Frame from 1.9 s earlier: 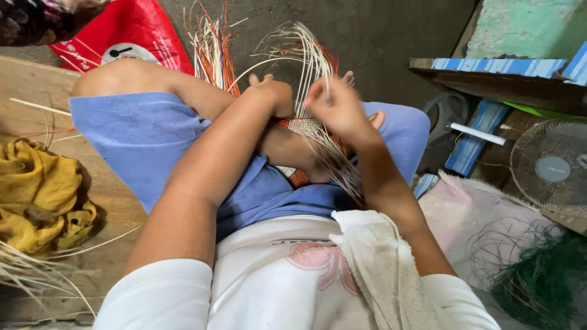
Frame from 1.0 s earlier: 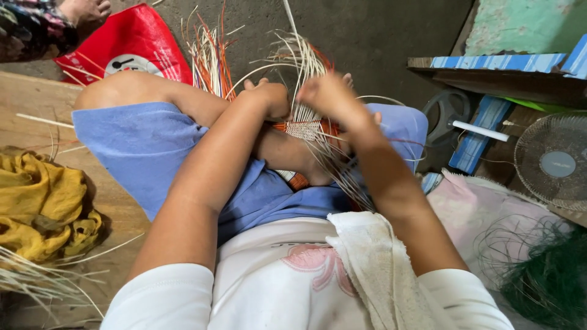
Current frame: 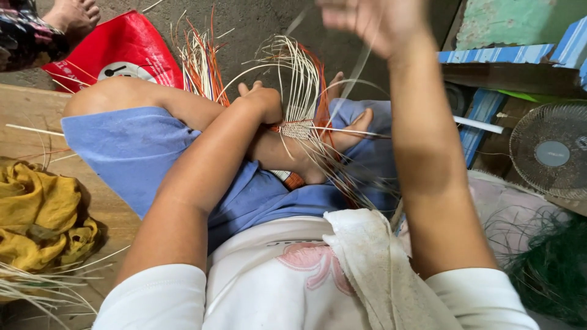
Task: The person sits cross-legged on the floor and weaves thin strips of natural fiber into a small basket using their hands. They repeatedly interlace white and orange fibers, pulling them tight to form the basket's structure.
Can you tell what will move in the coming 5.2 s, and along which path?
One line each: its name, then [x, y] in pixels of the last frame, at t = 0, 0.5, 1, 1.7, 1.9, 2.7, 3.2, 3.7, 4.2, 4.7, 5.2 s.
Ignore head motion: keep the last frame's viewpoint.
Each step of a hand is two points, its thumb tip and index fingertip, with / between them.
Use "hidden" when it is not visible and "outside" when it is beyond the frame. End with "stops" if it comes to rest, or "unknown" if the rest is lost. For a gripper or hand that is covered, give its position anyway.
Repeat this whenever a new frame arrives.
white and orange woven fiber basket: [300, 128] [300, 128] [295, 124] [297, 128] [292, 129] [298, 126] [291, 127] stops
left hand: [281, 123]/[274, 103] [288, 125]/[272, 103] [273, 122]/[269, 115] [278, 123]/[270, 114] [274, 119]/[269, 113] [284, 119]/[271, 109] [266, 95]/[262, 90] [275, 103]/[270, 95] [282, 114]/[278, 99] [272, 110]/[265, 110] [279, 115]/[273, 107]
right hand: outside [347, 104]/[338, 103] [292, 136]/[280, 132] [309, 111]/[302, 92] [282, 129]/[289, 110] [335, 88]/[308, 99] [284, 117]/[300, 114] [284, 123]/[290, 115] [280, 128]/[291, 122] [284, 113]/[300, 104] [281, 86]/[297, 83]

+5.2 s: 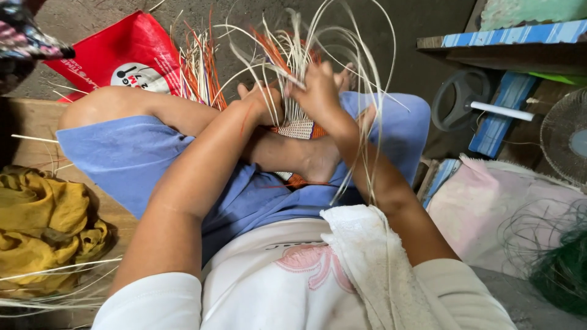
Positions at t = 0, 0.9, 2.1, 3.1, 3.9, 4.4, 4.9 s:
right hand: [286, 87]/[303, 83] [290, 132]/[301, 124] [293, 94]/[307, 97] [301, 115]/[315, 108] [303, 116]/[315, 111] [307, 107]/[314, 107] [305, 108]/[309, 108]

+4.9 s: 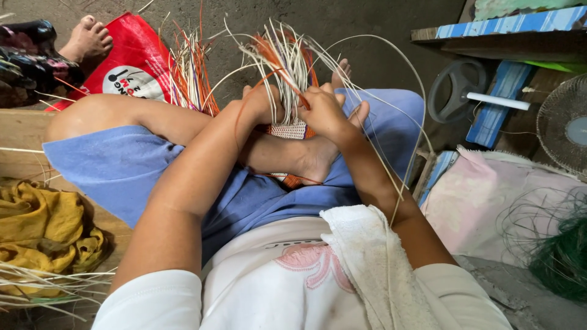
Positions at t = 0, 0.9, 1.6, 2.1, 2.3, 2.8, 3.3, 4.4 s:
right hand: [299, 109]/[302, 109] [294, 114]/[306, 112] [293, 111]/[308, 110] [294, 103]/[307, 99] [297, 99]/[312, 90] [294, 122]/[310, 116] [297, 118]/[312, 114] [294, 115]/[303, 110]

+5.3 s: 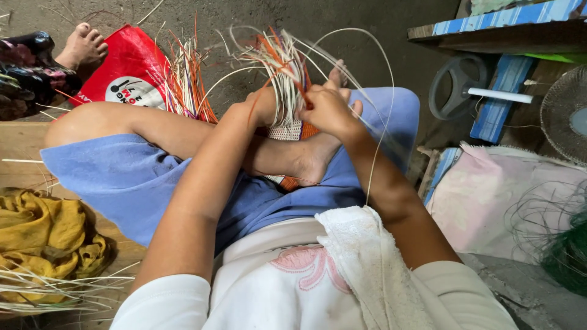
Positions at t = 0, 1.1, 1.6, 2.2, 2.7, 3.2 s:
left hand: [293, 120]/[281, 115] [291, 124]/[277, 117] [290, 122]/[281, 119] [285, 115]/[281, 117] stops
right hand: [294, 117]/[305, 111] [294, 118]/[309, 114] [296, 86]/[296, 82] [299, 130]/[308, 124] [296, 117]/[308, 115] [296, 115]/[303, 110]

